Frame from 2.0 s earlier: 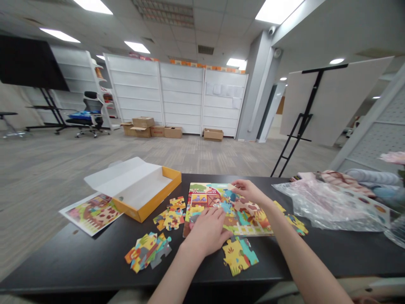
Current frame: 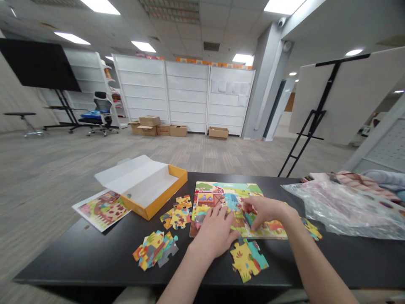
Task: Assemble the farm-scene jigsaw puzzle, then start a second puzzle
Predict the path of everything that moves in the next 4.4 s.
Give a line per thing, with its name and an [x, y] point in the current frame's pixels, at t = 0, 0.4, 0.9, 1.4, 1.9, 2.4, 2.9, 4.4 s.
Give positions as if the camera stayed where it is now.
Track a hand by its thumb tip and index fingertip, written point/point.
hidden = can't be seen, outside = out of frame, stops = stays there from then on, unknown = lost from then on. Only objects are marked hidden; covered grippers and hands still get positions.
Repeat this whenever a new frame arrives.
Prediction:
teal and green pond corner puzzle piece: [249, 217] [248, 215] [231, 207] [216, 220] [213, 222] [185, 194] [195, 196] [199, 227]
gray, yellow and teal puzzle piece: hidden hidden hidden hidden hidden [204, 214] [209, 216] [246, 197]
left hand: [241, 232]/[235, 216] [241, 233]/[235, 214] [207, 221]/[206, 223] [202, 224]/[206, 224] [213, 230]/[218, 211] [186, 202]/[184, 187] [200, 203]/[195, 192] [197, 237]/[202, 219]
right hand: [256, 230]/[249, 214] [252, 227]/[248, 212] [236, 209]/[235, 205] [221, 214]/[217, 208] [216, 209]/[212, 207] [214, 220]/[209, 214] [215, 222]/[216, 213] [252, 191]/[249, 191]

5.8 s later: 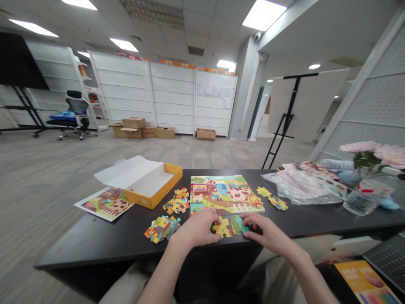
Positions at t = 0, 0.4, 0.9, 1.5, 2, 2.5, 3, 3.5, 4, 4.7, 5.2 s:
green and teal edge puzzle piece: [239, 225] [241, 217] [212, 206] stops
orange and yellow puzzle piece: [157, 228] [157, 228] [157, 228] [157, 228] [157, 228] [157, 228] [157, 228] [157, 228] [157, 228] [155, 226] [140, 218]
left hand: [220, 238]/[220, 227] [204, 210]/[204, 208] [197, 215]/[197, 206] [198, 214]/[198, 206] [198, 214]/[199, 206] [200, 214]/[204, 210] [199, 214]/[204, 210] [199, 215]/[205, 198] [160, 205]/[161, 198] [159, 237]/[158, 217] [145, 226]/[141, 214]
right hand: [246, 234]/[244, 229] [246, 220]/[245, 210] [210, 201]/[207, 198] [206, 199]/[207, 200] [204, 202]/[206, 201] [205, 203]/[208, 202] [208, 197]/[210, 200] [209, 196]/[211, 199] [204, 215]/[203, 201] stops

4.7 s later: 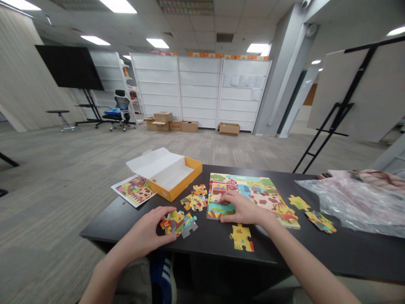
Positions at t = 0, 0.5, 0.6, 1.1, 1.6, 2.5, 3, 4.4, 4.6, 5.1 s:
orange and yellow puzzle piece: [171, 222] [158, 212] [153, 213] [155, 209] stops
light blue and green puzzle piece: [187, 222] [187, 222] [187, 222] [173, 224] [185, 214] [239, 174] [237, 176] [243, 208] stops
left hand: [175, 233]/[176, 211] [163, 219]/[161, 205] [159, 218]/[156, 207] [170, 235]/[173, 213] [182, 221]/[187, 202] [225, 214]/[223, 200] [225, 214]/[223, 202] [224, 221]/[224, 207] stops
right hand: [222, 222]/[220, 206] [222, 222]/[220, 205] [222, 222]/[220, 206] [222, 222]/[219, 205] [220, 215]/[218, 202] [239, 172]/[239, 170] [235, 175]/[236, 172] [243, 204]/[245, 200] [244, 208]/[247, 202] [244, 209]/[248, 207]

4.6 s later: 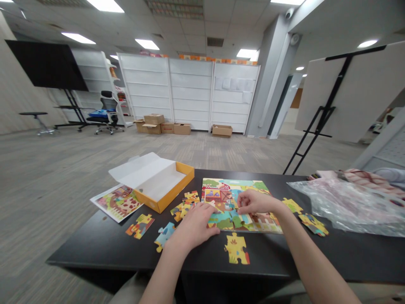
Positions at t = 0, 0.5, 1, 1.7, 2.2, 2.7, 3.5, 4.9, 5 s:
light blue and green puzzle piece: [239, 216] [239, 218] [235, 213] [224, 209] [218, 208] [217, 197] [257, 178] [139, 214] [128, 219]
left hand: [218, 231]/[218, 216] [218, 231]/[218, 216] [217, 231]/[220, 208] [206, 230]/[209, 206] [212, 223]/[213, 205] [212, 204]/[213, 197] [216, 219]/[218, 210] [143, 218]/[134, 207] [132, 223]/[122, 214]
right hand: [239, 215]/[241, 209] [238, 216]/[242, 213] [239, 209]/[238, 206] [227, 201]/[227, 198] [222, 200]/[224, 197] [219, 205]/[219, 202] [258, 177]/[259, 174] [222, 202]/[220, 200] [222, 202]/[221, 200]

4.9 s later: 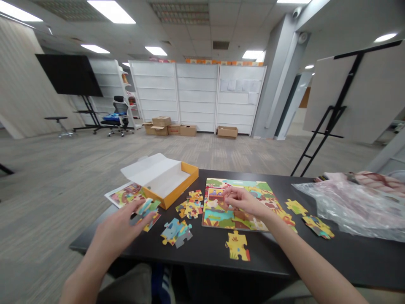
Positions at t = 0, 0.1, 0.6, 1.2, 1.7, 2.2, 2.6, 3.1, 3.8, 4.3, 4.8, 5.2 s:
light blue and green puzzle piece: [147, 209] [137, 213] [149, 218] stops
blue puzzle piece with yellow tabs: [174, 231] [174, 231] [174, 231] [173, 231] [218, 217] [256, 196] [255, 198] [250, 196] [247, 199] [241, 196] [249, 200] [249, 200]
left hand: [151, 212]/[143, 202] [141, 217]/[132, 208] [150, 225]/[146, 215] [175, 240]/[177, 224] [213, 226]/[223, 202] [245, 223]/[240, 213] [249, 221]/[242, 210] [249, 222]/[241, 213] [249, 223]/[242, 210] [254, 219]/[246, 206] [253, 213]/[246, 209] [251, 214]/[246, 208]
right hand: [224, 200]/[222, 199] [224, 200]/[223, 199] [224, 201]/[223, 200] [247, 175]/[247, 177] [228, 212]/[222, 203] [255, 196]/[257, 193] [251, 200]/[255, 198] [251, 198]/[252, 195] [249, 201]/[250, 197] [247, 199]/[248, 198] [256, 197]/[254, 193] [257, 197]/[255, 191]

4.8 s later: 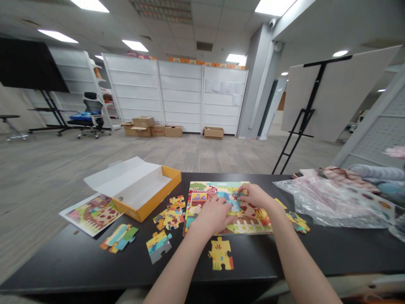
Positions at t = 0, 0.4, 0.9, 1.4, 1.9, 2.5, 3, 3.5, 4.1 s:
gray, yellow and teal puzzle piece: [239, 195] [237, 195] [243, 179] [243, 176] [239, 178] [210, 204] [208, 205] [203, 205] [218, 218]
left hand: [236, 217]/[230, 212] [235, 218]/[230, 211] [236, 222]/[231, 214] [242, 218]/[236, 212] [241, 219]/[236, 208] [186, 213]/[188, 215] [182, 238]/[182, 227] [190, 239]/[193, 221] [189, 238]/[192, 218]
right hand: [240, 198]/[238, 195] [241, 198]/[239, 192] [246, 178]/[245, 177] [247, 174]/[247, 172] [244, 177]/[241, 173] [213, 201]/[211, 199] [211, 201]/[209, 196] [206, 201]/[206, 198] [219, 210]/[222, 206]

